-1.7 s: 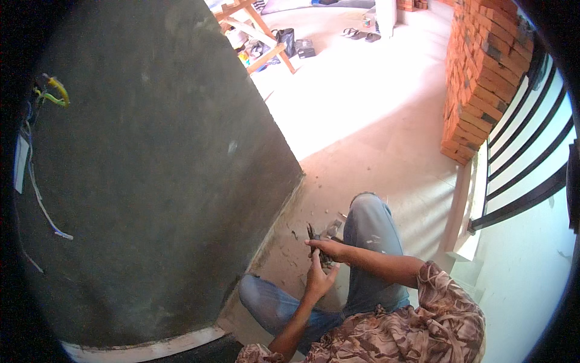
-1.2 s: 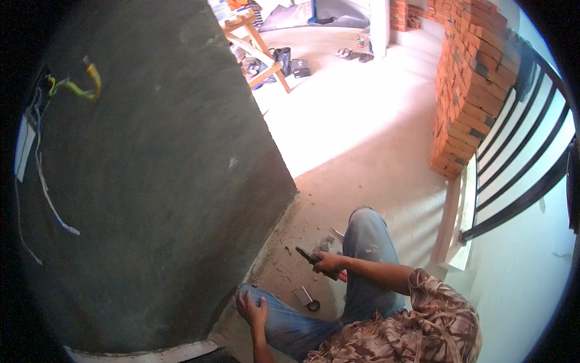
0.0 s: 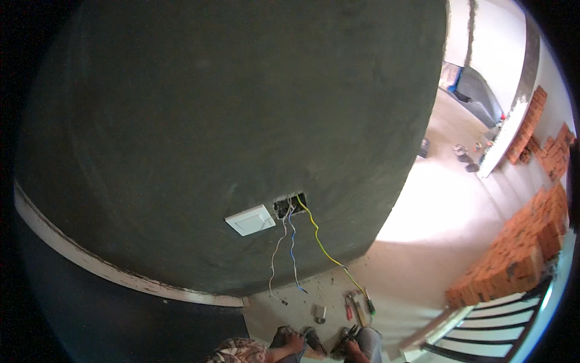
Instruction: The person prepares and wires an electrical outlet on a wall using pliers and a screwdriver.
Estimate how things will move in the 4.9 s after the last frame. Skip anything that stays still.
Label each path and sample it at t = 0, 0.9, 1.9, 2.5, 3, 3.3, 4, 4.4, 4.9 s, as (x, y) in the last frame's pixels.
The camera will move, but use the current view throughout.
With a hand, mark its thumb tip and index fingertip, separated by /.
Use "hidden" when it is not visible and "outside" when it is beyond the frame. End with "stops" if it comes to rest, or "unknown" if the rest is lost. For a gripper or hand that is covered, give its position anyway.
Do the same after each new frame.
black and green pliers: (347, 338) (402, 261) (343, 227) (333, 228) (331, 230) (333, 229) (404, 275) (402, 255) (353, 225)
yellow-green wire: (323, 249) (317, 230) (314, 227) (313, 219) (309, 217) (309, 216) (304, 216) stops
blue wire: (293, 250) (293, 250) (293, 250) (293, 250) (293, 250) (293, 250) (293, 250) (299, 234) (312, 228)
left hand: (306, 339)/(298, 336) (313, 240)/(320, 244) (313, 245)/(316, 240) (313, 242)/(317, 240) (316, 241)/(321, 243) (318, 243)/(322, 248) (327, 306)/(327, 307) (305, 253)/(301, 247) (327, 247)/(329, 243)
right hand: (347, 333)/(342, 333) (405, 275)/(401, 269) (358, 234)/(353, 228) (349, 232)/(338, 227) (342, 240)/(340, 231) (341, 238)/(338, 230) (412, 280)/(406, 276) (409, 262)/(414, 260) (368, 228)/(368, 221)

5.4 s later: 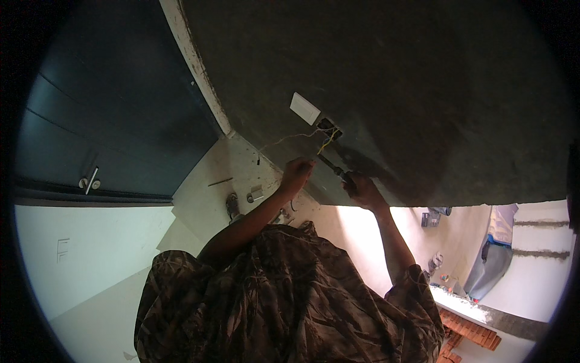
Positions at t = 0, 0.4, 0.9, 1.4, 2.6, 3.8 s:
black and green pliers: (338, 171) (334, 165) (333, 164) (323, 200) (335, 164) (330, 223)
pale brown wire: (287, 137) (287, 137) (287, 137) (301, 135) (312, 149) (320, 144)
left hand: (312, 164)/(314, 165) (314, 163)/(315, 165) (316, 163)/(313, 168) (299, 136)/(293, 134) (312, 151)/(309, 161) (239, 166)/(243, 168)
right hand: (345, 185)/(349, 181) (340, 177)/(343, 171) (334, 173)/(341, 175) (320, 209)/(323, 210) (336, 180)/(342, 179) (328, 232)/(326, 233)

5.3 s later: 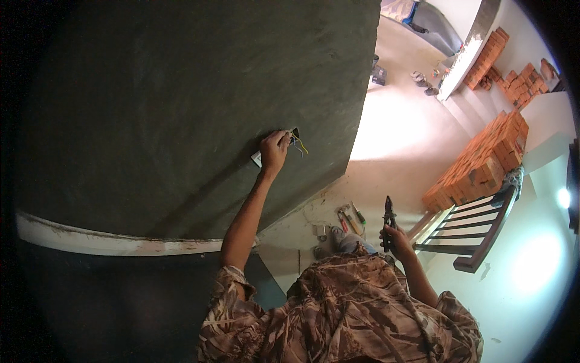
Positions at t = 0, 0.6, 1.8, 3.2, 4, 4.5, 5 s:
black and green pliers: (389, 218) (329, 188) (332, 159) (311, 186) (309, 179) (321, 169) (317, 176)
pale brown wire: (290, 137) (281, 149) (286, 138) stops
left hand: (288, 134)/(288, 132) (278, 155)/(277, 153) (301, 147)/(299, 138) (290, 157)/(293, 150) stops
right hand: (386, 225)/(383, 227) (333, 201)/(331, 197) (342, 164)/(340, 169) (315, 195)/(310, 196) (313, 187)/(307, 188) (326, 179)/(328, 182) (322, 184)/(322, 188)

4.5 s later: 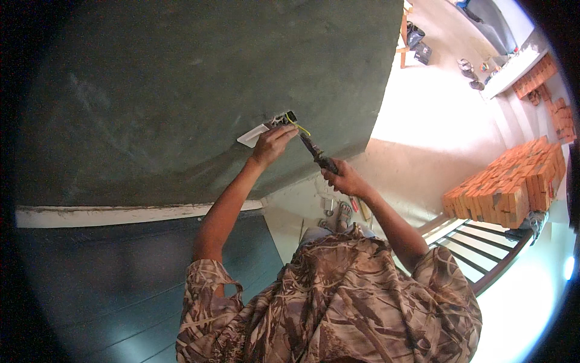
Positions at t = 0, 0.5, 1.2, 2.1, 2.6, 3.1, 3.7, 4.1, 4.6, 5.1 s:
black and green pliers: (320, 157) (316, 163) (305, 168) (314, 164) (312, 171) (308, 165) (312, 163) (314, 163) (348, 198) (310, 187)
blue wire: (297, 131) (295, 134) (296, 134) (297, 128) (297, 131) (294, 134) (292, 135) (292, 136) (301, 137) (298, 143)
left hand: (288, 136)/(296, 130) (289, 137)/(296, 131) (289, 135)/(295, 129) (286, 132)/(294, 135) (292, 129)/(295, 129) (290, 121)/(286, 132) (289, 123)/(291, 130) (292, 129)/(289, 132) (298, 144)/(300, 135) (294, 143)/(298, 141)
right hand: (322, 171)/(326, 173) (318, 174)/(320, 176) (307, 182)/(302, 185) (316, 178)/(312, 183) (312, 180)/(310, 187) (306, 177)/(308, 182) (314, 178)/(317, 175) (318, 179)/(323, 182) (341, 209)/(346, 202) (311, 205)/(304, 205)

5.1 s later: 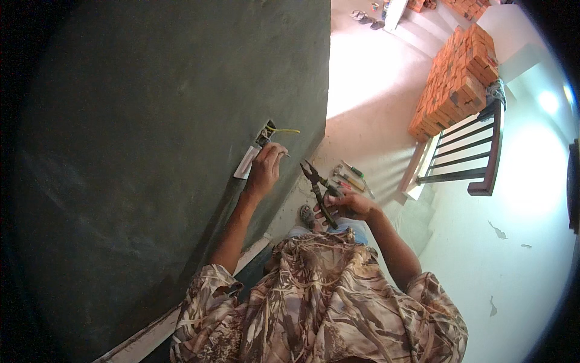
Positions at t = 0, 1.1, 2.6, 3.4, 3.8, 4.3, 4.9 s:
black and green pliers: (318, 183) (313, 175) (319, 154) (317, 147) (314, 143) (306, 140) (311, 142)
blue wire: (284, 152) (273, 155) (303, 131) (297, 134) (298, 131) stops
left hand: (281, 154)/(283, 150) (271, 161)/(274, 153) (299, 135)/(298, 133) (295, 144)/(294, 136) (298, 135)/(299, 129) stops
right hand: (330, 197)/(322, 202) (327, 181)/(327, 195) (315, 172)/(319, 163) (313, 162)/(318, 157) (312, 159)/(317, 152) (307, 157)/(311, 146) (308, 157)/(313, 148)

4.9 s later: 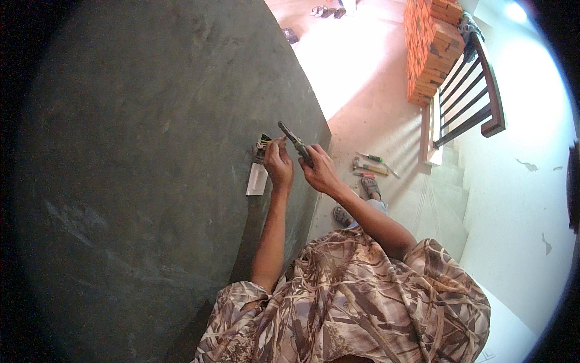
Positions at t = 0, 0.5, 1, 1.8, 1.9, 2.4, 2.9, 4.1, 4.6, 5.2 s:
black and green pliers: (300, 146) (302, 145) (302, 140) (293, 140) (292, 140) (336, 130) (327, 175) (306, 182) (303, 175) (311, 172)
yellow-green wire: (268, 142) (268, 142) (268, 142) (268, 142) (268, 142) (268, 142) (268, 142) (268, 142) (268, 153) (270, 151)
blue wire: (283, 139) (285, 138) (284, 141) (285, 146) (285, 146) (276, 141) (268, 159) (265, 133) stops
left hand: (282, 141)/(283, 139) (283, 140)/(284, 138) (303, 145)/(287, 142) (300, 143)/(282, 144) (299, 144)/(281, 145) (280, 145)/(276, 150) (266, 166)/(273, 165) (266, 130)/(272, 127) (274, 162)/(272, 155) (272, 164)/(271, 154)
right hand: (302, 160)/(304, 151) (303, 159)/(306, 151) (307, 152)/(313, 151) (296, 149)/(308, 151) (295, 150)/(307, 153) (322, 137)/(322, 144) (327, 187)/(330, 188) (299, 187)/(301, 185) (308, 189)/(311, 182) (323, 176)/(319, 185)

